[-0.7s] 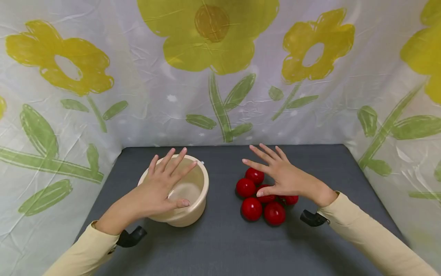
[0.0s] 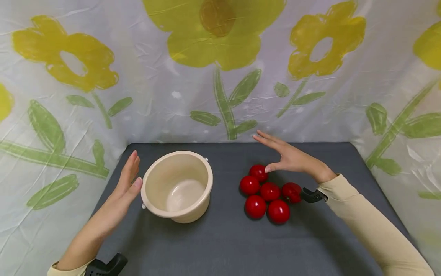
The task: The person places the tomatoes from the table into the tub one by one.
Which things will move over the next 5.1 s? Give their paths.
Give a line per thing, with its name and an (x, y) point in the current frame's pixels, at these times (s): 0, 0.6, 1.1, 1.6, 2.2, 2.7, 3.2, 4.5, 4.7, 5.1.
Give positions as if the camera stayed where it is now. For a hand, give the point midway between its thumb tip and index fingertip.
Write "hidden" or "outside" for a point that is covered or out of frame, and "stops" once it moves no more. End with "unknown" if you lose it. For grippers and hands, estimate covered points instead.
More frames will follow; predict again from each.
cream plastic tub: (178, 187) (178, 187) (178, 187) (178, 187) (181, 188) (186, 189) (187, 189) stops
red tomato: (258, 172) (258, 172) (258, 172) (258, 172) (258, 159) (246, 153) (225, 152) (179, 177) (176, 181) (177, 186)
left hand: (136, 164) (139, 174) (143, 177) (142, 177) (147, 179) (151, 181) (153, 181) stops
right hand: (255, 154) (254, 159) (254, 169) (253, 170) (253, 156) (242, 150) (222, 149) (172, 172) (170, 176) (170, 182)

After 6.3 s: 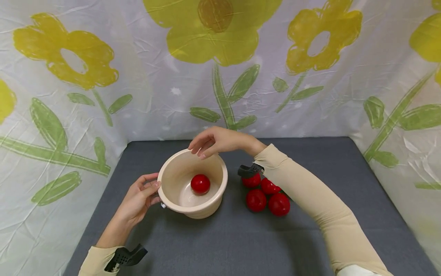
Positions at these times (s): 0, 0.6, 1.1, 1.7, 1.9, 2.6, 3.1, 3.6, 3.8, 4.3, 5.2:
red tomato: (251, 179) (251, 179) (251, 179) (250, 179) (250, 179) (252, 171) (249, 147) (233, 145) (224, 145) (201, 147) (179, 170)
right hand: (193, 154) (234, 159) (243, 174) (243, 177) (243, 177) (244, 168) (242, 145) (225, 142) (217, 142) (194, 144) (171, 168)

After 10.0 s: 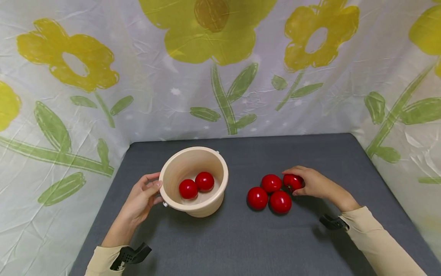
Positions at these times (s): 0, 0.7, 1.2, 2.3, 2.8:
red tomato: (294, 181) (275, 161) (241, 152) (181, 165) (180, 174)
right hand: (284, 183) (265, 164) (230, 155) (175, 168) (173, 178)

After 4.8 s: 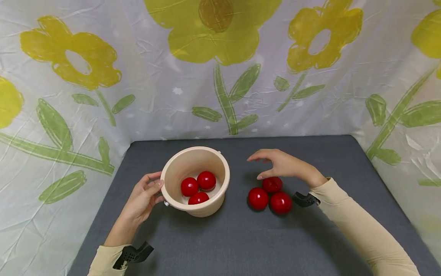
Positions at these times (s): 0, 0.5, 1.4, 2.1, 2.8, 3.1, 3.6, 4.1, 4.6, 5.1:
red tomato: (272, 184) (272, 184) (270, 185) (271, 182) (271, 164) (270, 161) (263, 148) (234, 142) (201, 146) (183, 161)
right hand: (248, 170) (261, 181) (259, 187) (260, 183) (260, 168) (260, 164) (252, 152) (224, 145) (192, 146) (175, 161)

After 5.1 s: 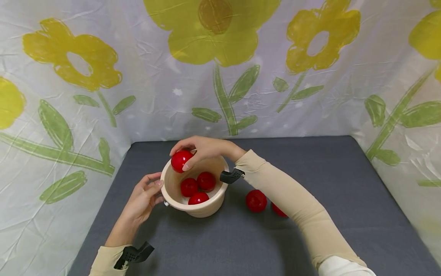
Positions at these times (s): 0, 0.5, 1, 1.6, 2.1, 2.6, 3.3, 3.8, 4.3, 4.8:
red tomato: (183, 161) (181, 176) (186, 190) (194, 198) stops
right hand: (174, 162) (173, 178) (172, 178) (178, 165) (220, 159) (246, 180) (248, 201) (247, 203) (247, 203) (247, 195)

